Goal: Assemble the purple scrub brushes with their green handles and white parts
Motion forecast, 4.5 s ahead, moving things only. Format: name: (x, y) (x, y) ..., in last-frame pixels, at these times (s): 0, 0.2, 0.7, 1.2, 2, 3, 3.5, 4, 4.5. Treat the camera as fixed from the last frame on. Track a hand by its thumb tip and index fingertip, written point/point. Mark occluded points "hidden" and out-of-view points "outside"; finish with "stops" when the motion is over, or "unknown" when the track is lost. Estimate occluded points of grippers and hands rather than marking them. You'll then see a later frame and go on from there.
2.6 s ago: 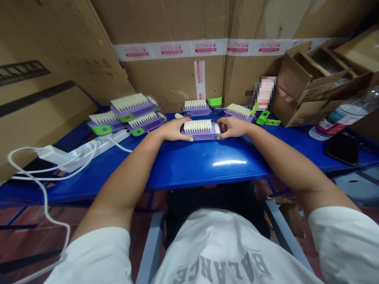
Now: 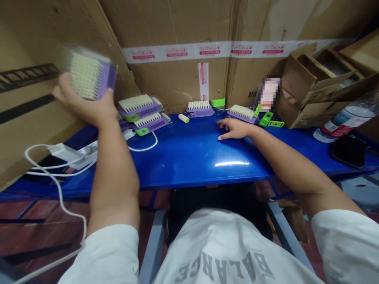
purple scrub brush with green handle and white roller: (91, 77) (89, 89) (95, 106) (100, 105) stops
purple scrub brush with white bristles: (243, 114) (243, 114) (243, 114) (243, 114) (243, 114) (243, 114) (240, 114) (239, 114) (232, 116)
left hand: (112, 99)/(71, 75) (104, 103)/(66, 89) (109, 109)/(80, 101) (113, 112)/(78, 97) (126, 99)/(91, 80) (196, 134)/(189, 134) stops
right hand: (217, 140)/(213, 124) (217, 140)/(214, 124) (217, 140)/(214, 125) (216, 140)/(213, 125) (216, 140)/(213, 125) (217, 134)/(215, 120) (227, 120)/(232, 107) (231, 122)/(240, 107) (229, 126)/(232, 108)

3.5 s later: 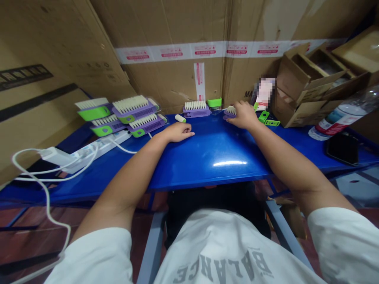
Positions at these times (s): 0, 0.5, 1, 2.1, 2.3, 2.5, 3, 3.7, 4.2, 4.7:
purple scrub brush with white bristles: (237, 114) (236, 113) (229, 116) (211, 128) (209, 129) (209, 129) (208, 129) (202, 135) (202, 146) (202, 136)
left hand: (194, 135)/(187, 135) (194, 135)/(187, 135) (193, 135)/(187, 135) (196, 139)/(193, 126) (197, 139)/(195, 123) (198, 138)/(197, 123) (199, 138)/(197, 125) (193, 124)/(192, 121) (195, 127)/(196, 129) (194, 130)/(195, 128)
right hand: (224, 120)/(229, 107) (228, 121)/(236, 107) (226, 126)/(228, 107) (215, 135)/(206, 119) (213, 137)/(204, 121) (212, 138)/(203, 121) (211, 138)/(207, 114) (217, 113)/(221, 109) (217, 147)/(207, 133) (215, 139)/(211, 129)

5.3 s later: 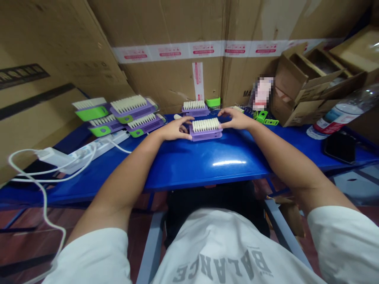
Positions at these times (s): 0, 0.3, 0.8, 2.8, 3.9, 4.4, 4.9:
green plastic brush handle: (261, 118) (261, 118) (261, 118) hidden (232, 127) (232, 126) (232, 124)
right hand: (216, 128)/(216, 120) (212, 132)/(209, 125) (217, 118)/(216, 120) (242, 132)/(240, 125) (227, 123)/(221, 114) (234, 138)/(226, 120) (233, 135)/(226, 120)

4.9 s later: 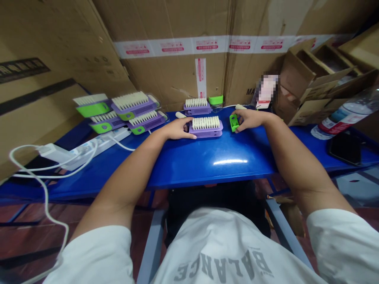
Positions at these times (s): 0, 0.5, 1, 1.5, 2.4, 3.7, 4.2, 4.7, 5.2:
green plastic brush handle: (235, 123) (236, 122) (232, 126) (228, 127) (225, 127) (223, 127) stops
right hand: (234, 134)/(228, 119) (237, 134)/(228, 120) (231, 138)/(225, 123) (226, 137)/(220, 123) (222, 138)/(215, 122) (219, 138)/(214, 121) (213, 139)/(214, 125) stops

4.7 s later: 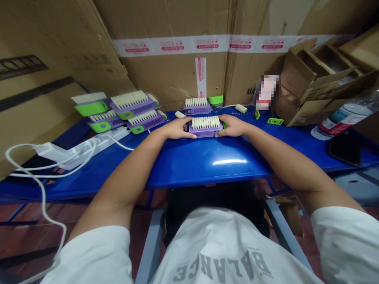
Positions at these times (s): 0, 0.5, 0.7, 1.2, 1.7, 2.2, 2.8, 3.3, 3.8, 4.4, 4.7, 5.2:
right hand: (213, 138)/(212, 124) (214, 137)/(213, 124) (213, 137)/(212, 123) (213, 137)/(213, 124) (213, 136)/(213, 123) (213, 136)/(212, 122) (224, 136)/(218, 121) (223, 135)/(218, 127) stops

